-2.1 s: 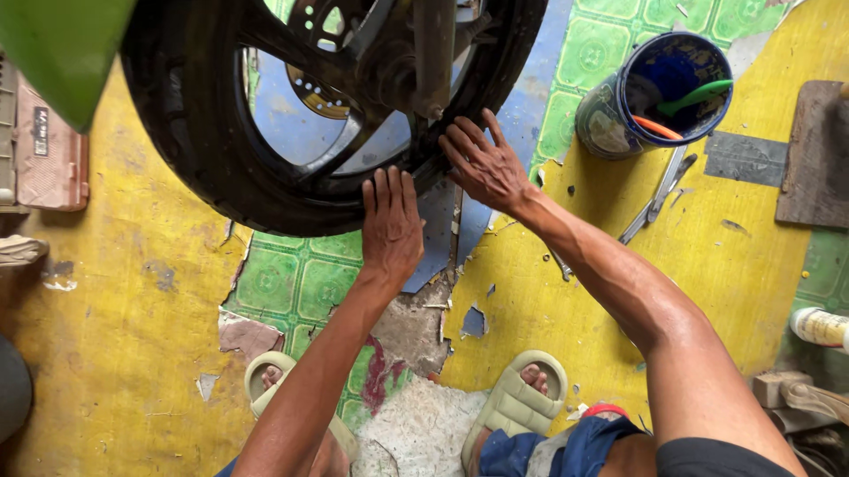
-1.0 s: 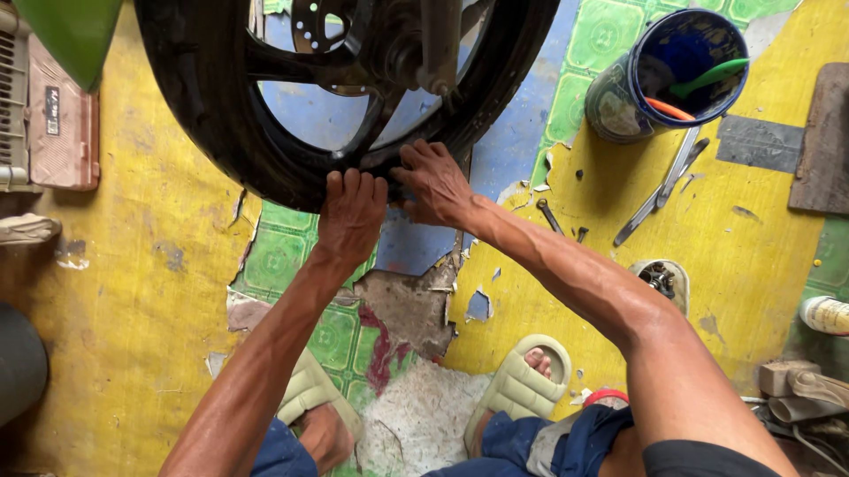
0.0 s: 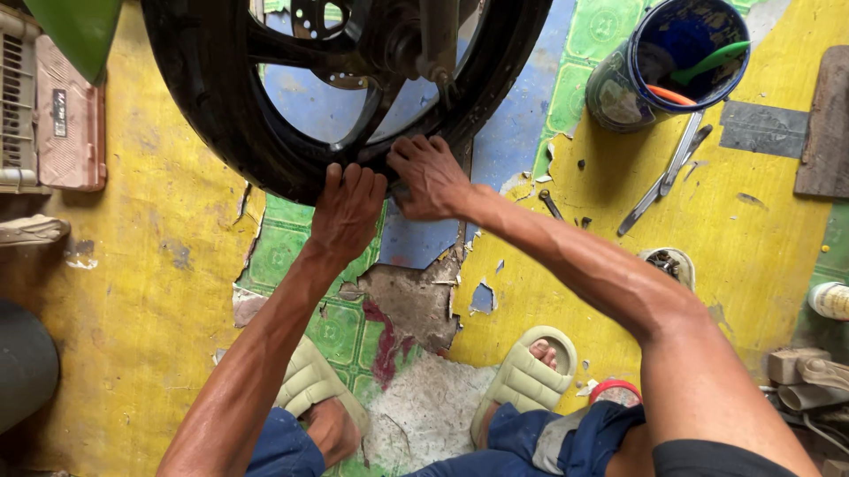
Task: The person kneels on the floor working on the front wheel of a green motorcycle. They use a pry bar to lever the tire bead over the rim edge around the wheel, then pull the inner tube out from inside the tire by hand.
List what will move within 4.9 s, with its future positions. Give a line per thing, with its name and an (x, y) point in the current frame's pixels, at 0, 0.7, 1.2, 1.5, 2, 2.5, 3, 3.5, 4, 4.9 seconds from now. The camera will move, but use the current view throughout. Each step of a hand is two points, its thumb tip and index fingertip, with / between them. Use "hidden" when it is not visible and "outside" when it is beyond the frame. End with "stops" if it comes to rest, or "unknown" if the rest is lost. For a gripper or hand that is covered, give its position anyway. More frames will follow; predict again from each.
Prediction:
black motorcycle wheel with tire: (352, 73) (357, 72) (356, 77) (357, 80) (356, 78) (353, 73) (351, 57) (351, 54) (361, 48) (355, 55)
black rubber inner tube: hidden hidden hidden (382, 165) (393, 157) (397, 158) (372, 153) (357, 151) (485, 86) (533, 77)
left hand: (366, 201)/(372, 193) (364, 203)/(371, 195) (369, 205)/(377, 199) (373, 204)/(377, 199) (373, 206)/(380, 196) (373, 210)/(382, 197) (339, 201)/(330, 192) (345, 202)/(342, 188) (349, 194)/(349, 162) (368, 208)/(371, 168)
right hand: (400, 198)/(394, 163) (391, 164)/(396, 163) (393, 160)/(391, 157) (395, 160)/(396, 159) (425, 145)/(421, 141) (430, 128)/(434, 132) (425, 184)/(427, 117) (382, 162)/(386, 143) (423, 146)/(428, 137) (448, 157)/(426, 125)

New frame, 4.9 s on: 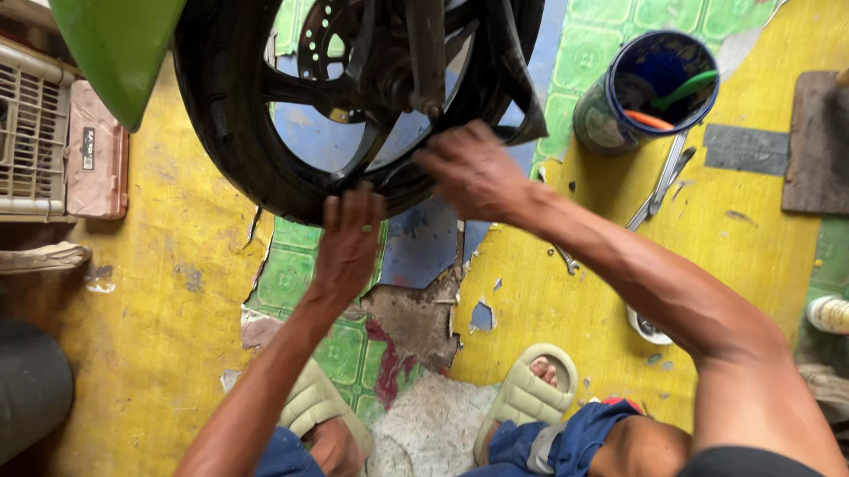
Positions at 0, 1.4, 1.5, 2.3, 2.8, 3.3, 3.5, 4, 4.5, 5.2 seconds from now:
black rubber inner tube: (523, 106) (570, 95) (568, 98) (571, 86) (571, 73) (569, 80) (560, 74) (548, 95) (525, 99) (528, 71)
left hand: (371, 230)/(374, 193) (367, 225)/(378, 199) (360, 222)/(371, 189) (351, 222)/(360, 198) (347, 231)/(357, 191) (326, 223)/(333, 191) (327, 225)/(336, 192) (378, 217)/(380, 195) (342, 225)/(338, 194) (375, 226)/(377, 222)
right hand: (446, 181)/(424, 152) (455, 150)/(458, 140) (455, 169)/(449, 149) (417, 174)/(428, 179) (431, 177)/(421, 151) (393, 190)/(397, 180) (390, 189)/(401, 187) (424, 176)/(438, 176) (442, 190)/(425, 156) (498, 148)/(488, 147)

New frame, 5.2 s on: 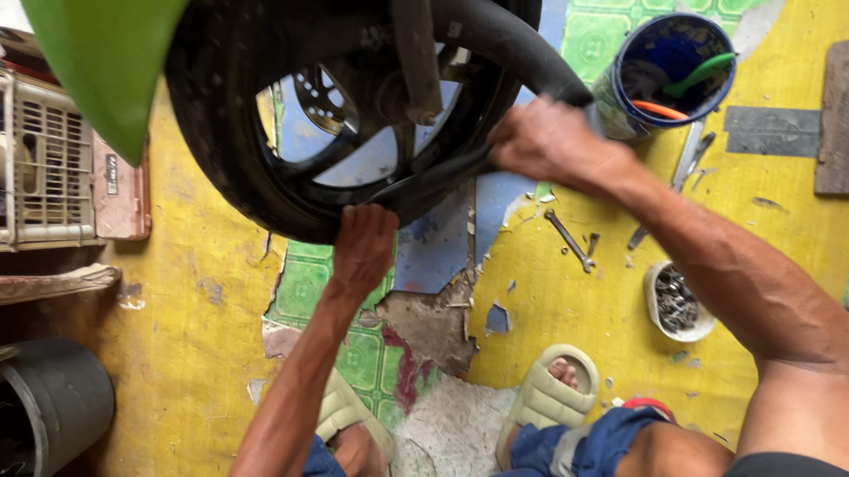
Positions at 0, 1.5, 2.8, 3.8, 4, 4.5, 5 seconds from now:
black motorcycle wheel with tire: (345, 103) (333, 105) (320, 136) (315, 144) (315, 144) (317, 137) (320, 134)
black rubber inner tube: (531, 66) (480, 57) (475, 118) (475, 123) (476, 124) (480, 116) (484, 114)
left hand: (386, 232)/(387, 229) (387, 228)/(387, 216) (389, 246)/(389, 214) (388, 237)/(388, 206) (386, 240)/(391, 206) (394, 237)/(394, 209) (406, 236)/(399, 203)
right hand: (504, 147)/(495, 146) (510, 123)/(511, 110) (410, 236)/(393, 209) (406, 241)/(394, 205) (406, 244)/(395, 212) (413, 238)/(403, 209) (414, 238)/(403, 200)

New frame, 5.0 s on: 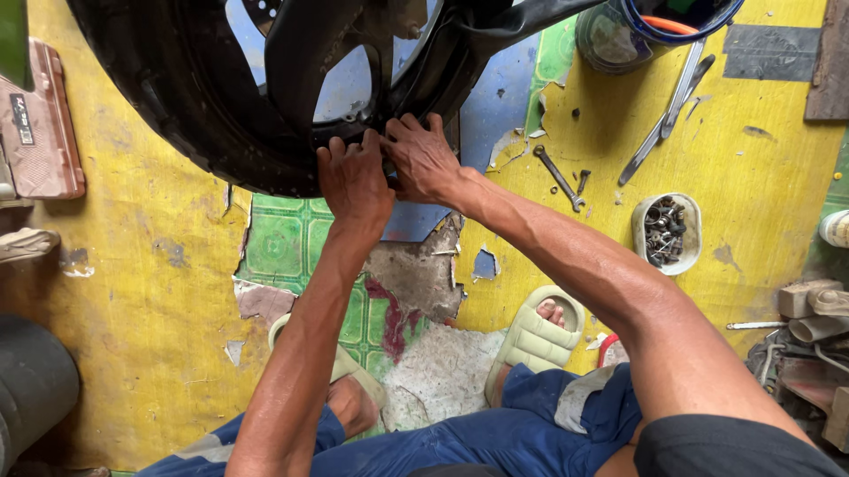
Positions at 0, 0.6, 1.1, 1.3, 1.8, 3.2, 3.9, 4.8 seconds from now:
black motorcycle wheel with tire: (276, 66) (289, 55) (297, 51) (314, 46) (326, 36) outside outside outside
black rubber inner tube: (464, 40) (482, 25) (434, 55) (437, 45) (425, 65) (391, 165) (416, 180) (417, 164)
left hand: (384, 183)/(374, 147) (373, 176)/(376, 150) (377, 179)/(374, 148) (377, 173)/(375, 144) (384, 169)/(376, 141) (374, 149)/(361, 130) (331, 165)/(330, 131) (318, 181)/(327, 148)
right hand: (392, 186)/(378, 144) (422, 112)/(416, 105) (456, 42)/(459, 39) (479, 36)/(476, 34) (456, 100)/(426, 77) (444, 221)/(428, 206) (358, 123)/(345, 96) (315, 80)/(310, 83)

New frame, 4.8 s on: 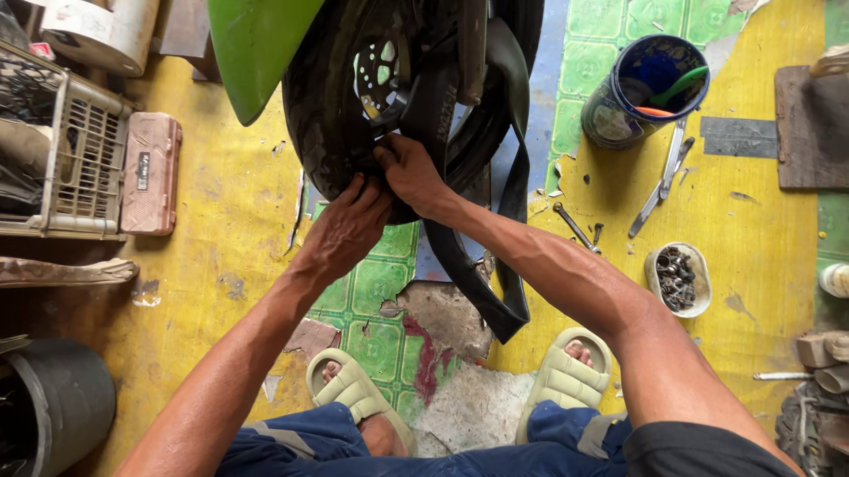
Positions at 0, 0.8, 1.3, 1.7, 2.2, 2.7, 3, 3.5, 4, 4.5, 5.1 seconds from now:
black rubber inner tube: (451, 219) (468, 217) (472, 197) (469, 166) (466, 161) (465, 165) (455, 166) (459, 159) (459, 161) (453, 156) (487, 156)
left hand: (369, 227)/(379, 201) (374, 235)/(353, 201) (366, 185)/(311, 162) (358, 167)/(297, 129) (332, 141)/(294, 125) (320, 129)/(274, 108) (330, 131)/(281, 109) (331, 140)/(283, 121) (310, 125)/(272, 110) (313, 135)/(276, 120) (339, 161)/(286, 148)
right hand: (375, 149)/(370, 152) (406, 179)/(406, 165) (392, 153)/(399, 164) (405, 171)/(419, 183) (372, 178)/(395, 123) (371, 174)/(383, 175) (395, 187)/(397, 179) (398, 183)/(403, 179) (361, 200)/(381, 214) (391, 200)/(395, 180) (358, 188)/(367, 154)

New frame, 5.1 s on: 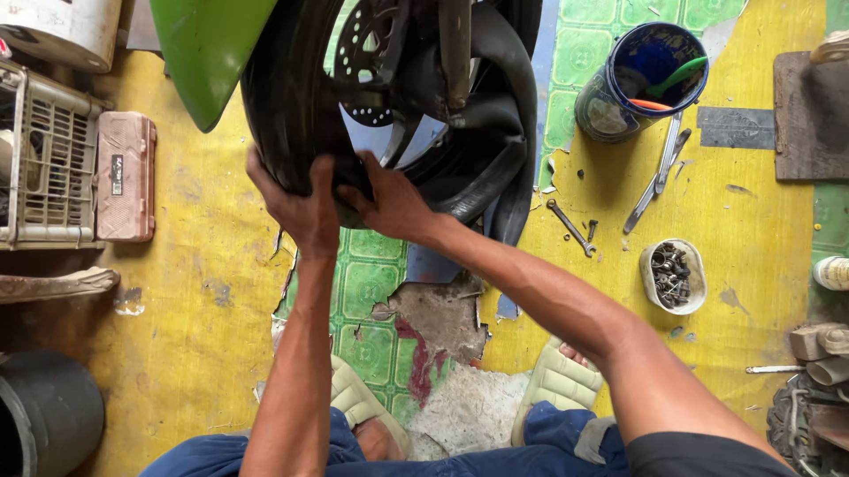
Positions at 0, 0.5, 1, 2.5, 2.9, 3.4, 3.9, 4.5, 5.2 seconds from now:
black motorcycle wheel with tire: (371, 99) (374, 101) (374, 103) (377, 92) (366, 95) (381, 90) (379, 83) (383, 90) (368, 99)
black rubber inner tube: (478, 152) (467, 155) (452, 178) (456, 135) (447, 155) (454, 132) (483, 105) (464, 136) (453, 171)
left hand: (322, 161)/(267, 149) (311, 139)/(252, 123) (318, 161)/(265, 142) (290, 91)/(234, 72) (290, 95)/(240, 77) (301, 121)/(247, 110) (314, 154)/(256, 144) (288, 78)/(255, 65) (289, 89)/(256, 73)
right hand: (344, 189)/(353, 152) (379, 206)/(385, 205) (461, 271)/(464, 267) (411, 190)/(406, 158) (464, 258)/(460, 225) (399, 206)/(414, 166) (349, 142)/(362, 101) (387, 198)/(389, 180) (480, 323)/(475, 298)

